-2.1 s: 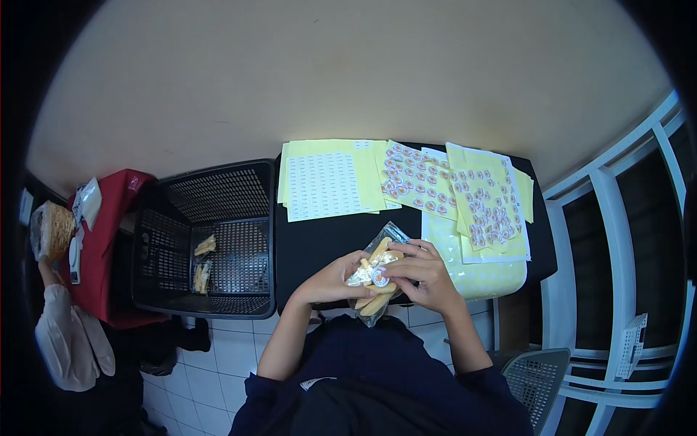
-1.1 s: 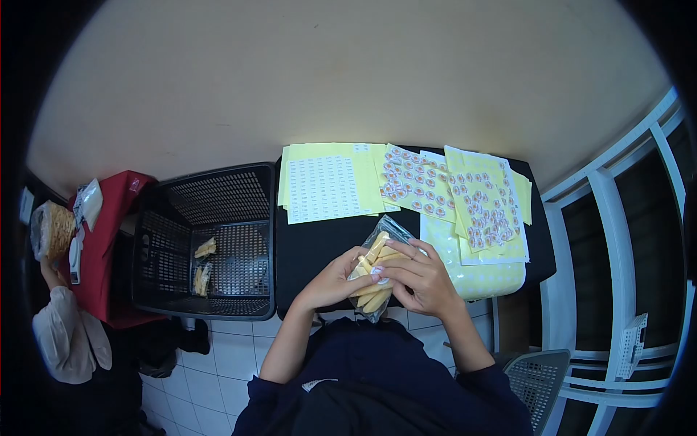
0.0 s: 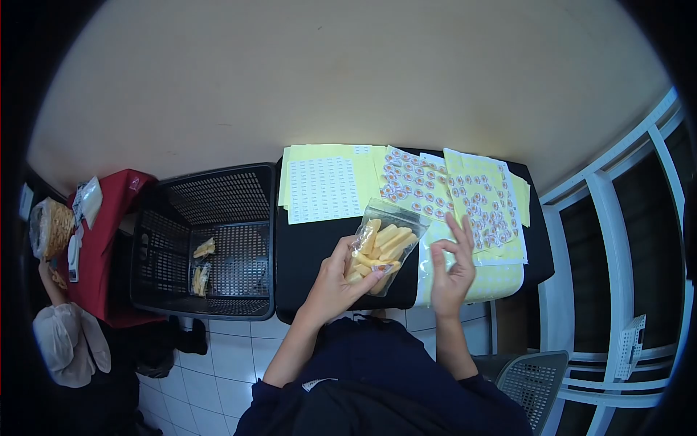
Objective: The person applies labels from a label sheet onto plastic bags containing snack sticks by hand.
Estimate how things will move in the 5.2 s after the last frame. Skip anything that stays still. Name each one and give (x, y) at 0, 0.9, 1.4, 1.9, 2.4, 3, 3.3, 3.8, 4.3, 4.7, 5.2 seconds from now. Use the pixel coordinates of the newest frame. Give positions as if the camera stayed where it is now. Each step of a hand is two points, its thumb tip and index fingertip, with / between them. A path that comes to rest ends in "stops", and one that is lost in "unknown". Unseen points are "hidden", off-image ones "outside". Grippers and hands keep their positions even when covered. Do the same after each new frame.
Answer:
clear zip bag of snack sticks: (382, 249) (373, 239) (348, 236) (342, 235) (348, 243) (328, 251) (309, 206) stops
round pink logo sticker: (382, 270) (370, 252) (348, 247) (344, 244) (348, 248) (326, 254) (300, 211) hidden hidden hidden hidden
left hand: (382, 271)/(369, 241) (372, 257)/(359, 233) (344, 244)/(336, 229) (335, 236)/(332, 229) (347, 249)/(340, 237) (323, 250)/(321, 239) (300, 204)/(309, 199) (295, 204)/(315, 198) stops
right hand: (428, 247)/(429, 250) (372, 245)/(411, 205) (351, 240)/(385, 198) (345, 250)/(378, 207) (351, 240)/(375, 214) (368, 207)/(376, 195) (351, 165)/(357, 154) (363, 210)/(373, 195) (357, 192)/(366, 178) (362, 214)/(377, 203) (367, 212)/(373, 208)

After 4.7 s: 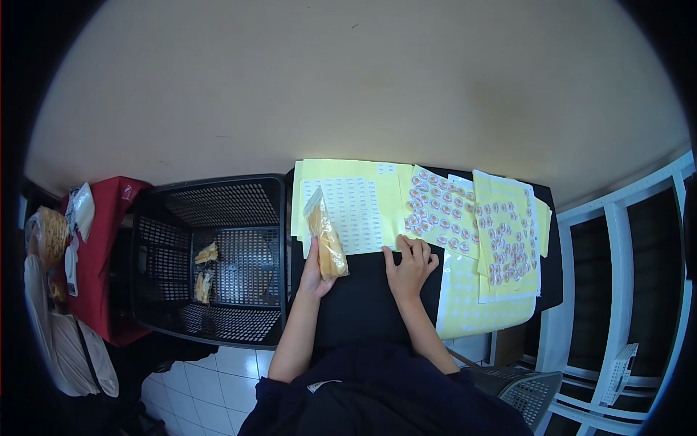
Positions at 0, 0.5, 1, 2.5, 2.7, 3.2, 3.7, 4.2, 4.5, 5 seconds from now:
clear zip bag of snack sticks: (327, 234) (328, 236) (355, 247) (382, 270) (382, 281) (393, 326) (457, 396) (515, 412) (484, 400) hidden
round pink logo sticker: hidden hidden (360, 253) hidden hidden hidden (452, 402) (516, 412) hidden hidden
small white label: hidden hidden (393, 235) (364, 256) (363, 265) (382, 310) hidden hidden hidden hidden
left hand: (309, 238)/(330, 226) (310, 237)/(331, 226) (357, 250)/(347, 230) (354, 259)/(366, 246) (350, 265)/(367, 254) (372, 307)/(386, 302) (464, 377)/(468, 371) (483, 418)/(490, 401) (467, 414)/(470, 398) (395, 410)/(395, 406)
right hand: (386, 251)/(403, 239) (392, 249)/(399, 246) (398, 238)/(401, 236) (375, 251)/(410, 225) (378, 263)/(412, 236) (391, 312)/(439, 296) (482, 386)/(496, 375) (517, 430)/(518, 430) (484, 412)/(486, 410) (501, 382)/(502, 387)

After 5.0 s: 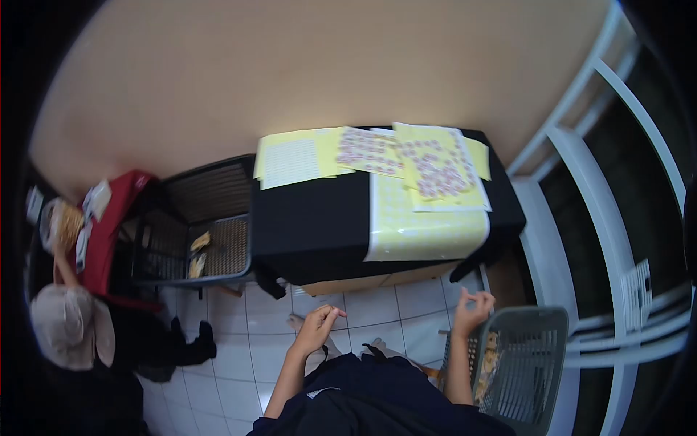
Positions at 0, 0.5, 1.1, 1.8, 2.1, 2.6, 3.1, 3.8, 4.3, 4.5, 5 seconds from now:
clear zip bag of snack sticks: (200, 241) (200, 241) (200, 241) (186, 213) (201, 184) (269, 175) (295, 176) (301, 174) (304, 161) stops
left hand: (338, 311)/(343, 314) (196, 258)/(192, 257) (193, 251)/(199, 255) (180, 213)/(181, 213) (184, 177)/(188, 177) (262, 156)/(248, 143) (288, 153)/(273, 139) (296, 152)/(278, 137) (300, 142)/(280, 130) stops
right hand: (466, 290)/(470, 298) (285, 247)/(284, 234) (270, 237)/(277, 227) (280, 220)/(278, 217) (225, 179)/(227, 162) (270, 149)/(270, 148) (296, 151)/(297, 146) (301, 151)/(303, 147) (308, 133)/(310, 130) (311, 137)/(312, 136) (315, 133)/(316, 134)

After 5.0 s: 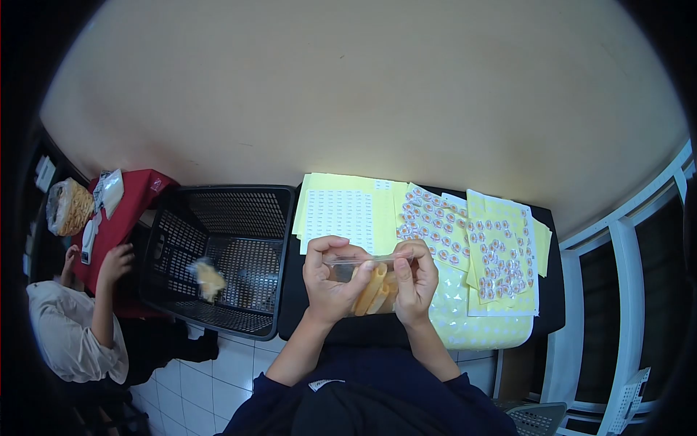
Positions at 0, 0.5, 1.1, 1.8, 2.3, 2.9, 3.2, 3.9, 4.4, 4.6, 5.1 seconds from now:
clear zip bag of snack sticks: (371, 286) (375, 283) (378, 292) (371, 286) (371, 280) (367, 278) (364, 275) (360, 294) (370, 293) stops
left hand: (373, 263)/(343, 241) (349, 259)/(349, 256) (373, 279)/(369, 275) (373, 278)/(369, 274) (365, 274)/(360, 269) (363, 270)/(360, 268) (366, 271)/(359, 260) (341, 270)/(333, 241) (348, 242)/(328, 213) (352, 245)/(332, 216) (354, 245)/(331, 215)
right hand: (397, 260)/(397, 257) (410, 261)/(411, 257) (393, 275)/(397, 273) (382, 273)/(387, 273) (388, 270)/(391, 270) (383, 268)/(386, 267) (381, 267)/(387, 267) (376, 269)/(379, 268) (372, 205)/(381, 186) (367, 207)/(378, 186) (368, 198)/(372, 190)

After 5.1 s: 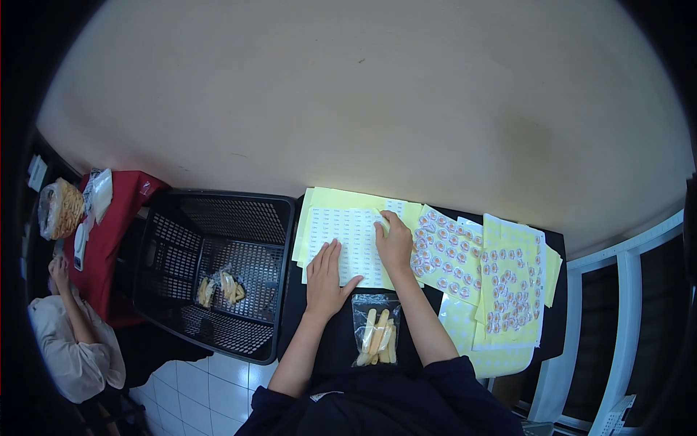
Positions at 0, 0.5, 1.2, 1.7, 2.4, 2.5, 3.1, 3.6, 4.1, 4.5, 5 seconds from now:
clear zip bag of snack sticks: (376, 331) (376, 331) (381, 339) (386, 343) (371, 347) (369, 346) (367, 342) (395, 331) (395, 331) (400, 316) (394, 302)
small white label: (378, 225) (395, 256) (375, 319) (378, 324) (359, 325) (355, 321) hidden hidden hidden hidden hidden
round pink logo sticker: hidden hidden hidden hidden hidden hidden hidden (427, 264) (436, 262) (451, 280) (399, 311)
left hand: (360, 278)/(337, 245) (341, 279)/(327, 255) (377, 328)/(377, 318) (380, 335)/(381, 326) (364, 325)/(360, 332) (360, 322)/(358, 329) (353, 316)/(355, 323) (419, 302)/(416, 269) (419, 303)/(416, 265) (403, 290)/(395, 266) (376, 274)/(382, 271)
right hand: (379, 223)/(383, 214) (394, 260)/(396, 257) (382, 324)/(387, 320) (380, 330)/(389, 327) (414, 316)/(422, 314) (431, 296)/(436, 294) (433, 268)/(437, 259) (431, 269)/(433, 262) (434, 266)/(435, 257) (449, 280)/(456, 264) (401, 311)/(412, 304)

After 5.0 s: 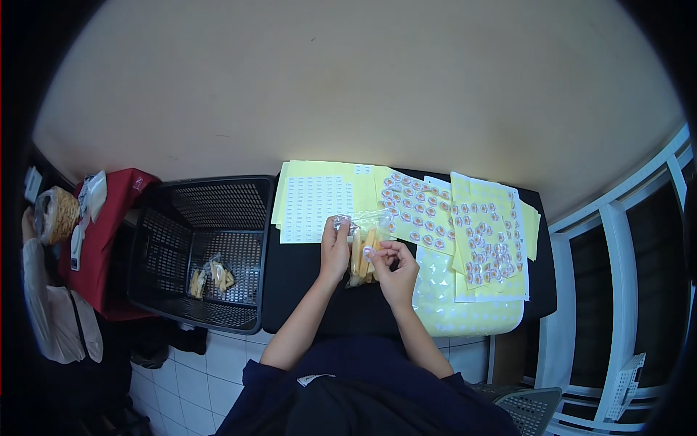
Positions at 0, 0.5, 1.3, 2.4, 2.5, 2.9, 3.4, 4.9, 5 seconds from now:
clear zip bag of snack sticks: (365, 250) (368, 252) (368, 256) (373, 256) (375, 257) (389, 271) (529, 345) hidden hidden
round pink logo sticker: (368, 253) (366, 256) (366, 258) (371, 256) (372, 256) (387, 268) hidden hidden hidden
left hand: (344, 220)/(350, 219) (346, 220)/(351, 220) (348, 220)/(353, 217) (368, 247)/(366, 233) (369, 248)/(368, 235) (381, 256)/(384, 247) (402, 295)/(403, 284) (219, 272)/(214, 266) (207, 264)/(203, 262)
right hand: (370, 252)/(380, 246) (369, 256)/(380, 247) (369, 256)/(389, 229) (375, 256)/(400, 230) (375, 259)/(404, 229) (391, 275)/(420, 246) (530, 353)/(535, 350) (256, 283)/(250, 271) (236, 295)/(231, 285)

